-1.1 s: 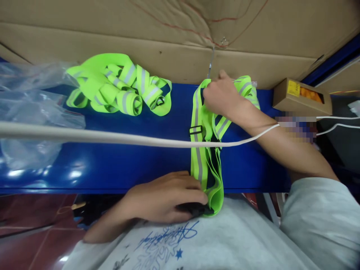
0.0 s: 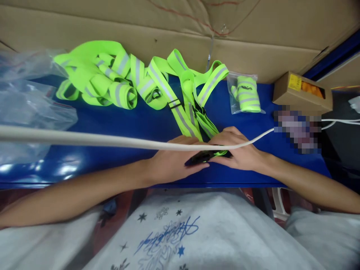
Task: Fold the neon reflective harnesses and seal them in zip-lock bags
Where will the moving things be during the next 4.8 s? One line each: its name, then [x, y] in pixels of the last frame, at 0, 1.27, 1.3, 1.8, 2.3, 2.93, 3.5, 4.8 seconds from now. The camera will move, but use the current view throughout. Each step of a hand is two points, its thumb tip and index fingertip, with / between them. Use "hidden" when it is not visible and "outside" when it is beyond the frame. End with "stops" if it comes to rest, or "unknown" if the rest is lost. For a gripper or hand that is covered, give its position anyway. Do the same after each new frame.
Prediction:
neon green reflective harness with black buckle: [191, 113] [189, 110] [188, 110] [187, 113] [186, 116] [186, 115] [188, 120] [194, 122]
left hand: [206, 164]/[210, 150] [197, 137]/[197, 140] [197, 139]/[197, 141] [184, 140]/[199, 130] [186, 144]/[199, 135] [193, 146]/[197, 144] [195, 161]/[194, 164] [188, 180]/[202, 176]
right hand: [210, 161]/[206, 147] [212, 149]/[198, 149] [211, 150]/[199, 151] [224, 156]/[212, 162] [220, 158]/[206, 165] [215, 153]/[205, 151] [233, 180]/[211, 134] [210, 181]/[204, 161]

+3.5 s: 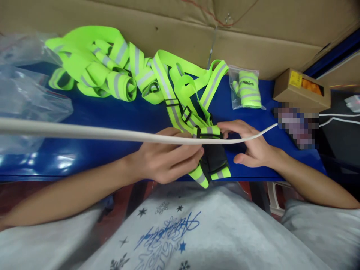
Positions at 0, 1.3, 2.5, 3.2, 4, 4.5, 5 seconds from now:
neon green reflective harness with black buckle: [191, 113] [196, 116] [195, 116] [197, 118] stops
left hand: [197, 154]/[196, 157] [190, 172]/[204, 169] [175, 154]/[183, 142] [197, 177]/[201, 151] [181, 162]/[206, 164] [188, 151]/[198, 155] [180, 152]/[187, 165]
right hand: [235, 172]/[214, 127] [211, 174]/[205, 155] [227, 180]/[215, 143] [217, 174]/[205, 158] [254, 163]/[218, 156] [229, 154]/[223, 157] [232, 162]/[230, 163]

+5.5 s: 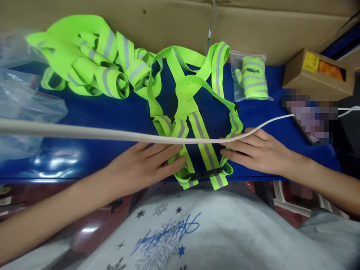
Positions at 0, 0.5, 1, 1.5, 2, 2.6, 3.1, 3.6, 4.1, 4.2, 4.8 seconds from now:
neon green reflective harness with black buckle: [191, 116] [191, 117] [192, 118] [195, 118] [192, 117] [190, 121] [191, 123] [193, 126] [192, 123] [192, 123] [190, 120]
left hand: [163, 160]/[180, 164] [167, 161]/[188, 159] [178, 155]/[182, 147] [175, 134]/[178, 121] [198, 72]/[183, 54] [173, 62]/[183, 61] [180, 187]/[194, 189] [180, 200]/[185, 197] [184, 192]/[194, 182] [185, 190]/[192, 179] [159, 168]/[188, 160]
right hand: [235, 149]/[224, 152] [219, 146]/[209, 144] [222, 162]/[207, 155] [221, 135]/[208, 129] [201, 49]/[217, 48] [214, 80]/[209, 53] [228, 202]/[222, 186] [219, 201]/[214, 201] [214, 176]/[206, 168] [213, 173]/[205, 164] [221, 176]/[219, 178]

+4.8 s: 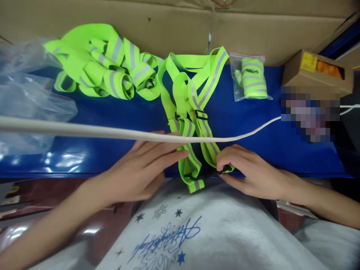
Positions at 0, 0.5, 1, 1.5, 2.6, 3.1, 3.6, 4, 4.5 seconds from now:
neon green reflective harness with black buckle: [191, 119] [192, 115] [191, 118] [199, 107] [201, 121] [203, 121] [215, 110] [209, 120] [209, 120]
left hand: [161, 164]/[189, 156] [180, 144]/[182, 150] [183, 177]/[209, 160] [202, 148]/[221, 141] [211, 111]/[218, 110] [224, 43]/[212, 47] outside/[254, 18] [214, 67]/[212, 67] [211, 52]/[207, 50]
right hand: [221, 173]/[219, 174] [225, 176]/[221, 177] [218, 185]/[210, 175] [219, 183]/[210, 174] [235, 183]/[222, 178] [226, 191]/[220, 189] [227, 188]/[220, 187] stops

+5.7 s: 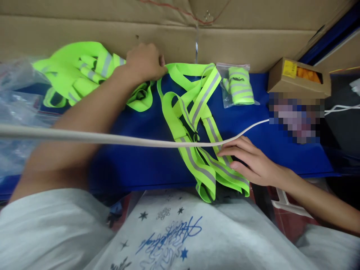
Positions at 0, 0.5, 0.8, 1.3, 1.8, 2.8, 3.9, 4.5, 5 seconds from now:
neon green reflective harness with black buckle: [195, 129] [197, 127] [189, 132] [183, 132] [183, 132] [182, 109] [192, 108] [184, 98] [167, 61]
left hand: [171, 71]/[165, 69] [178, 145]/[194, 138] unknown
right hand: [229, 168]/[218, 158] [220, 149]/[211, 136] [201, 119]/[199, 110] [212, 104]/[217, 94] unknown

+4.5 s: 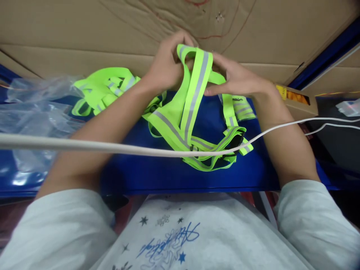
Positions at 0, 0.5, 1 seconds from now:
neon green reflective harness with black buckle: [192, 113] [183, 87] [195, 90]
right hand: [203, 97]/[192, 68] [186, 39]/outside [214, 23]/[211, 19]

